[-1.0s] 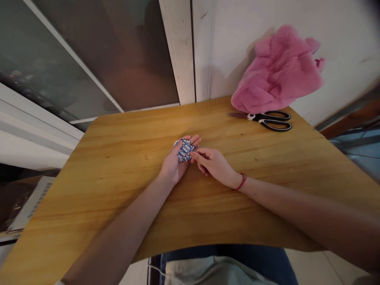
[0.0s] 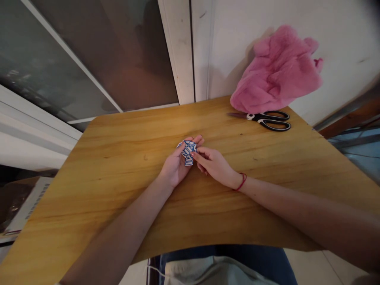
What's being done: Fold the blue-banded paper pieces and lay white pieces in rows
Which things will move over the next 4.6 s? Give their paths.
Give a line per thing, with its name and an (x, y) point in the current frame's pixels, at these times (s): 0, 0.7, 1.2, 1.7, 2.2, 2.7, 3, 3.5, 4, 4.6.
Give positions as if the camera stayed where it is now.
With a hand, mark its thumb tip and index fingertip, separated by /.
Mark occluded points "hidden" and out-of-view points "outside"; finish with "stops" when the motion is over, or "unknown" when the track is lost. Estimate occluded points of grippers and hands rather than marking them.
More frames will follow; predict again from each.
left hand: (186, 141)/(192, 138) (179, 142)/(178, 131) (189, 143)/(191, 133) (182, 140)/(188, 137) (188, 143)/(188, 136) (187, 140)/(193, 138) (189, 143)/(181, 132) (192, 144)/(191, 138) (186, 145)/(184, 138) (180, 140)/(185, 138)
right hand: (191, 153)/(196, 163) (194, 148)/(199, 158) (189, 154)/(196, 163) (193, 149)/(201, 160) (199, 143)/(200, 161) (189, 157)/(196, 167) (190, 155)/(197, 164) (189, 155)/(194, 165) (190, 156)/(194, 167) (193, 150)/(195, 162)

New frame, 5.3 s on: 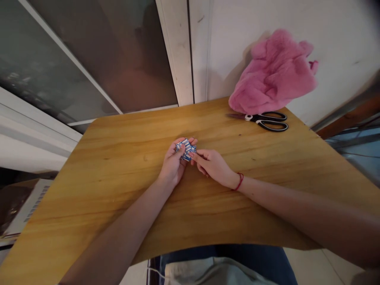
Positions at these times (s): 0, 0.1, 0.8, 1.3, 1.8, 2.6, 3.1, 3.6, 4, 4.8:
left hand: (187, 145)/(186, 139) (186, 145)/(185, 139) (181, 144)/(179, 139) (184, 141)/(193, 142) (193, 147)/(192, 140) (181, 144)/(180, 137) (194, 146)/(192, 140) (183, 144)/(182, 138) (186, 142)/(189, 140) (179, 143)/(179, 137)
right hand: (192, 154)/(194, 165) (192, 154)/(194, 165) (194, 149)/(197, 164) (195, 147)/(197, 162) (193, 149)/(197, 163) (196, 147)/(198, 161) (194, 148)/(198, 162) (195, 147)/(199, 161) (194, 148)/(197, 162) (196, 145)/(199, 160)

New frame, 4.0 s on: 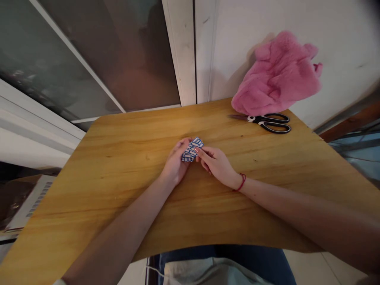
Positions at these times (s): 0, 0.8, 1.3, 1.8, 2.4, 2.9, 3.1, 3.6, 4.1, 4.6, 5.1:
left hand: (188, 142)/(191, 139) (181, 142)/(181, 137) (183, 143)/(187, 139) (188, 144)/(186, 137) (191, 144)/(192, 139) (191, 144)/(192, 138) (190, 143)/(192, 139) (192, 144)/(194, 140) (187, 143)/(190, 140) (190, 145)/(195, 138) (191, 146)/(195, 137)
right hand: (195, 148)/(198, 162) (198, 145)/(200, 160) (193, 153)/(196, 167) (196, 149)/(198, 166) (195, 150)/(198, 160) (191, 156)/(197, 164) (195, 150)/(200, 161) (194, 153)/(197, 163) (190, 158)/(197, 148) (194, 156)/(194, 144) (195, 155)/(192, 143)

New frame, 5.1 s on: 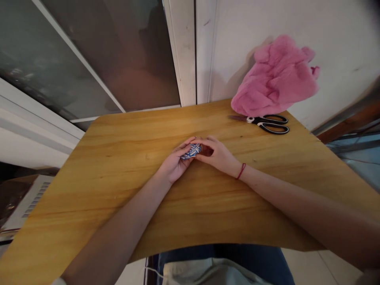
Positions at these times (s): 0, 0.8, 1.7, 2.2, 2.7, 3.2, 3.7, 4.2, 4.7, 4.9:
bunch of blue-banded paper pieces: (192, 151) (196, 148) (196, 151) (198, 147) (198, 148) stops
left hand: (192, 146)/(195, 137) (192, 147)/(195, 138) (193, 146)/(198, 143) (194, 147)/(199, 141) (198, 150)/(201, 142) (193, 146)/(198, 143) stops
right hand: (195, 155)/(192, 143) (201, 150)/(196, 141) (199, 152)/(194, 141) (205, 137)/(201, 133) (201, 145)/(197, 136) (198, 148)/(196, 138) (198, 152)/(192, 140) (201, 142)/(198, 140) (208, 131)/(206, 131) (202, 141)/(200, 136)

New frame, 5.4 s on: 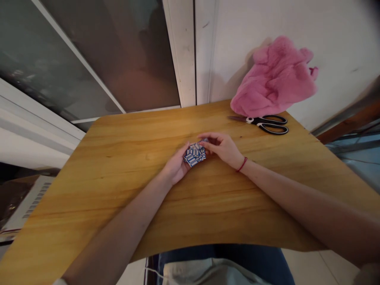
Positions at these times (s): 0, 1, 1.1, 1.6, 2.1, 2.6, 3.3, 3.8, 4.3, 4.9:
right hand: (201, 142)/(198, 137) (199, 147)/(195, 144) (200, 144)/(197, 141) (209, 131)/(204, 131) (197, 149)/(194, 137) (193, 163)/(188, 146) (195, 162)/(191, 148) (197, 154)/(193, 145) (197, 160)/(191, 149) (200, 150)/(196, 142)

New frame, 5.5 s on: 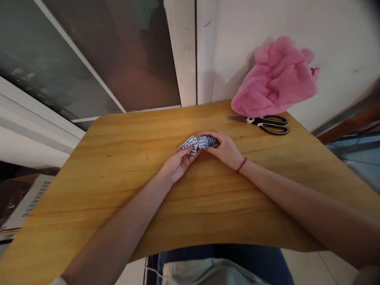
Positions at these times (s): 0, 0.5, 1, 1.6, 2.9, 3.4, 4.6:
bunch of blue-banded paper pieces: (199, 143) (197, 138) (200, 146) (201, 144) (198, 151) (199, 146) (178, 142)
single blue-banded paper piece: hidden hidden hidden (193, 169) (193, 173) (193, 173) (197, 175)
left hand: (192, 145)/(194, 137) (187, 144)/(188, 135) (190, 145)/(195, 143) (198, 152)/(199, 140) (192, 144)/(197, 143) (193, 149)/(194, 141) (177, 140)/(175, 133)
right hand: (204, 146)/(198, 137) (211, 139)/(206, 128) (206, 147)/(197, 138) (211, 140)/(205, 130) (196, 153)/(193, 140) (206, 137)/(205, 130) (195, 183)/(195, 170)

